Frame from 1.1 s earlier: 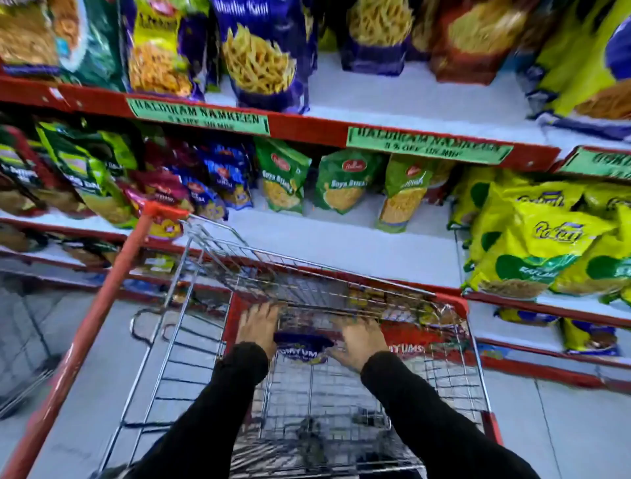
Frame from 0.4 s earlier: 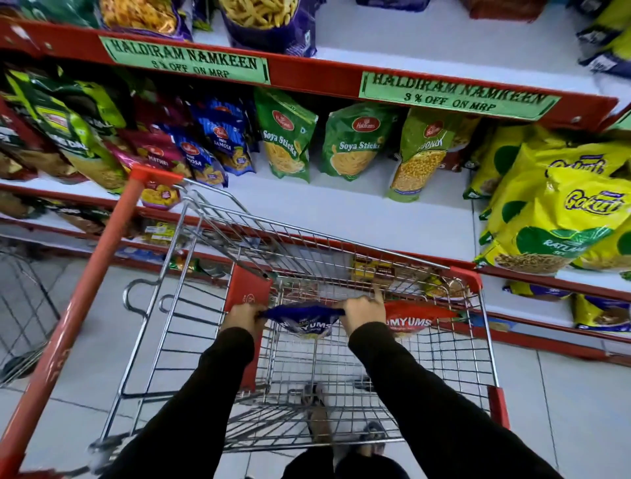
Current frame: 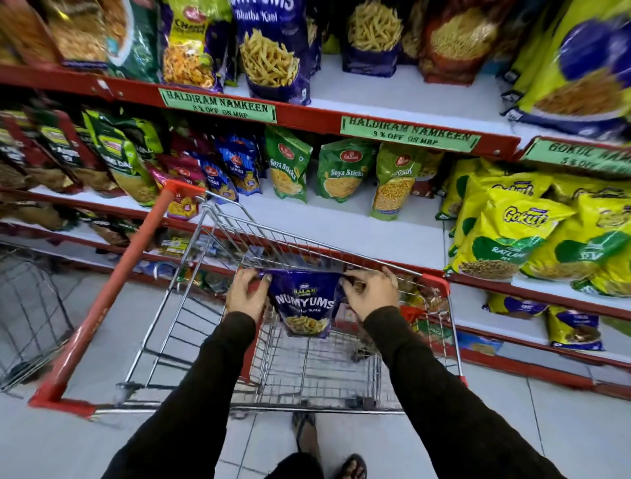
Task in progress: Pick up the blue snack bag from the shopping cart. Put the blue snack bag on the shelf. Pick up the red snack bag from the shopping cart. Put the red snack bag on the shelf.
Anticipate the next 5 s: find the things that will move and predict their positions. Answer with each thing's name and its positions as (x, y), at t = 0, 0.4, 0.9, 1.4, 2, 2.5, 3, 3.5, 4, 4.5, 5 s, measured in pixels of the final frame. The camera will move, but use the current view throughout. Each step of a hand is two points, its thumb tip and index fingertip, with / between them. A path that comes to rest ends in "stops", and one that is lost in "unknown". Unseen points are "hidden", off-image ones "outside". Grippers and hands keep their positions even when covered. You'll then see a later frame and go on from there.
blue Numyums snack bag: (305, 301) (351, 210) (401, 22) (391, 6) (381, 5) (376, 15) (382, 12) stops
red Numyums snack bag: (411, 315) (411, 315) (411, 315) (411, 315) (411, 315) (411, 315) (411, 315) (388, 310) (411, 310) (495, 212) (574, 12)
left hand: (268, 280)/(264, 282) (301, 155)/(294, 157) outside outside (338, 8)/(341, 34) (335, 40)/(332, 54) (349, 208)/(359, 195) (354, 312)/(349, 304) (370, 294)/(367, 291) (420, 165)/(413, 163) outside
right hand: (342, 277)/(344, 274) (407, 166)/(414, 174) outside outside (413, 20)/(399, 53) (408, 51)/(392, 67) (418, 215)/(410, 212) (419, 325)/(417, 317) (442, 302)/(445, 302) (533, 187)/(553, 191) outside

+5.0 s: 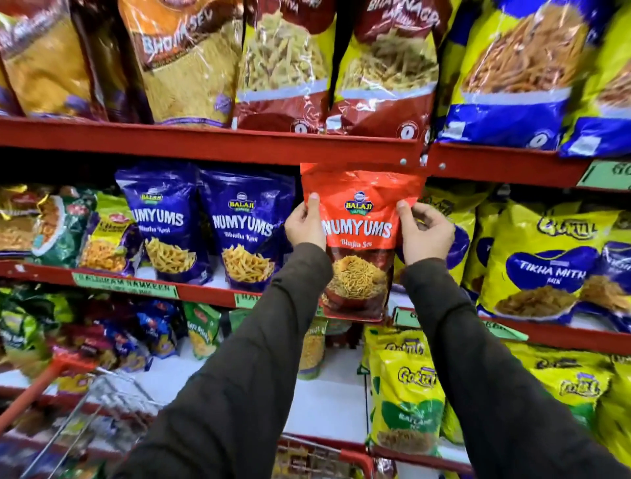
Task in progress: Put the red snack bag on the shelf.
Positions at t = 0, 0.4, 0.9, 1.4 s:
red Numyums snack bag: (359, 242) (349, 219) (344, 221) (341, 236)
left hand: (315, 196)/(327, 205) (315, 195)/(315, 200) (320, 227)/(318, 232) (309, 253)/(308, 254)
right hand: (401, 202)/(406, 207) (381, 201)/(382, 201) (369, 234)/(372, 243) (358, 260)/(358, 267)

